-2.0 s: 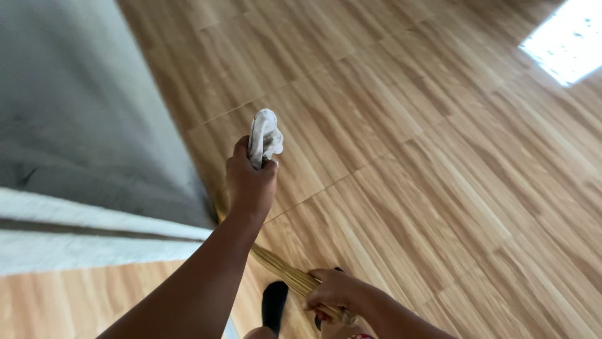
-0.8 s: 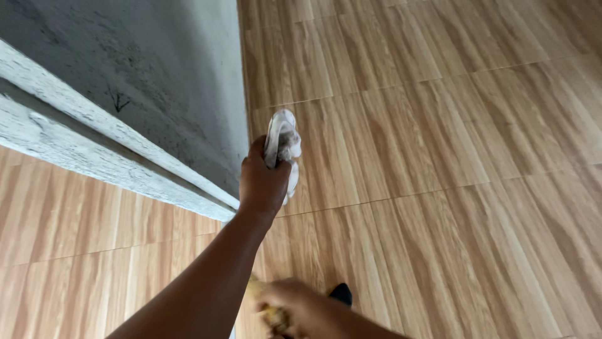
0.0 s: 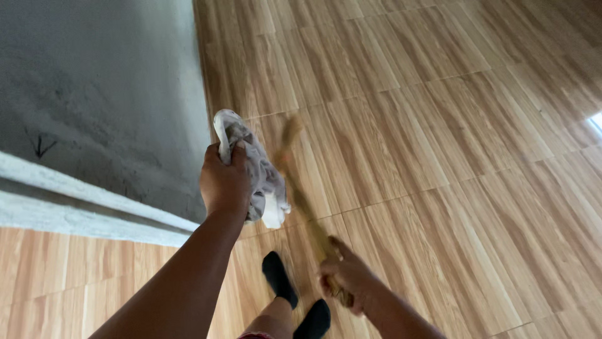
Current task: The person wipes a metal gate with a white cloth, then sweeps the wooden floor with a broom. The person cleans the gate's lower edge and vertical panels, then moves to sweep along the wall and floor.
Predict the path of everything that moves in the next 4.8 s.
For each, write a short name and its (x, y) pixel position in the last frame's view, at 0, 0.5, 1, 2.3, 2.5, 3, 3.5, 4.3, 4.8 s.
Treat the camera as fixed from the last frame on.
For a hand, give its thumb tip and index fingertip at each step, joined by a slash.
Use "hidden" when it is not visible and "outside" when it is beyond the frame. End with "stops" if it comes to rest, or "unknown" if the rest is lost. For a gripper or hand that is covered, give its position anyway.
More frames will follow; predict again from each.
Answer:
white cleaning cloth: (256, 169) (234, 117) (214, 77) (257, 48) (256, 53) outside (189, 19) (243, 38) (224, 47)
straw broom: (297, 193) (293, 187) (271, 125) (301, 96) (292, 93) outside outside (200, 29) (280, 49)
left hand: (241, 146)/(229, 146) (212, 93)/(206, 102) (206, 67)/(202, 74) (234, 15)/(226, 34) (230, 14)/(221, 25) outside (178, 3)/(152, 5) (220, 22)/(194, 25) (220, 44)/(199, 49)
right hand: (318, 269)/(331, 239) (328, 221)/(330, 224) (305, 176)/(315, 166) (320, 105)/(321, 108) (314, 110)/(318, 112) outside (310, 64)/(302, 45) (319, 72)/(313, 57) (307, 71)/(311, 81)

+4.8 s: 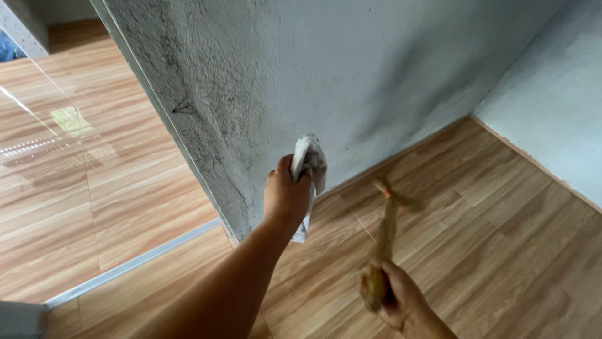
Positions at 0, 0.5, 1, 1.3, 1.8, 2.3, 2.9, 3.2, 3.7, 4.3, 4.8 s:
white cleaning cloth: (310, 174) (291, 189) (307, 195) (318, 163) (303, 147) (323, 154) (382, 146) (401, 132) (411, 127) (440, 106) (443, 87)
straw broom: (388, 221) (279, 279) (481, 290) (349, 233) (290, 233) (375, 182) (457, 245) (456, 184) (427, 199) (449, 142) (469, 166)
left hand: (306, 170)/(297, 157) (287, 188)/(275, 172) (299, 173)/(290, 166) (313, 146)/(305, 134) (301, 138)/(296, 127) (323, 139)/(317, 135) (386, 123)/(375, 130) (403, 117)/(390, 116) (416, 97)/(401, 112) (443, 98)/(434, 92) (442, 78)/(445, 74)
right hand: (380, 261)/(375, 269) (302, 291)/(298, 301) (428, 295)/(435, 302) (355, 264)/(358, 271) (312, 231)/(310, 242) (353, 205)/(366, 207) (456, 252)/(454, 254) (435, 207)/(444, 217) (452, 227)/(451, 230) (444, 177)/(451, 173) (462, 180)/(467, 182)

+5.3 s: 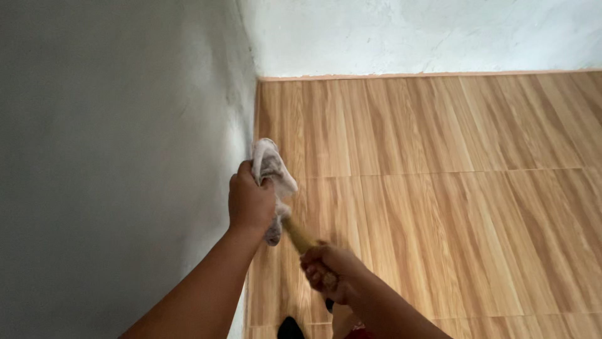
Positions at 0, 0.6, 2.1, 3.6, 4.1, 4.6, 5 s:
white cleaning cloth: (275, 184) (319, 152) (297, 67) (310, 32) (300, 22) (277, 8) (285, 5)
straw broom: (294, 233) (516, 211) (294, 157) (394, 88) (316, 47) (313, 38) (297, 64)
left hand: (268, 178)/(259, 166) (306, 142)/(299, 134) (294, 61)/(285, 54) (306, 25)/(296, 23) (299, 12)/(286, 13) (275, 5)/(267, 2) (282, 4)/outside
right hand: (310, 258)/(316, 247) (466, 219)/(470, 220) (334, 176)/(330, 177) (403, 111)/(408, 114) (341, 61)/(335, 65) (324, 52)/(326, 53) (315, 77)/(318, 77)

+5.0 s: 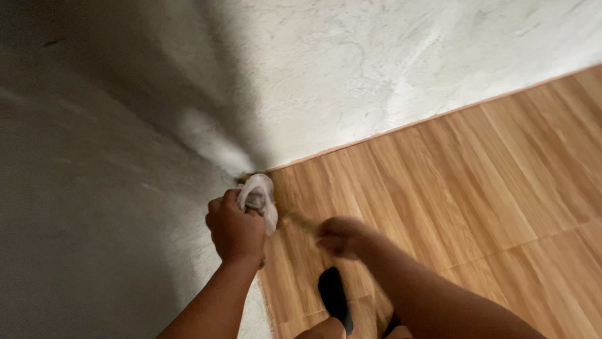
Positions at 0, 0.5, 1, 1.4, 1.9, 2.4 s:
white cleaning cloth: (260, 202) (316, 180) (446, 192) outside outside outside
straw broom: (292, 218) (524, 209) (438, 254) outside outside outside
left hand: (255, 207)/(242, 194) (308, 175)/(297, 161) (457, 154)/(428, 164) outside outside outside
right hand: (321, 230)/(326, 232) (479, 223)/(482, 230) (474, 292)/(478, 300) outside outside outside

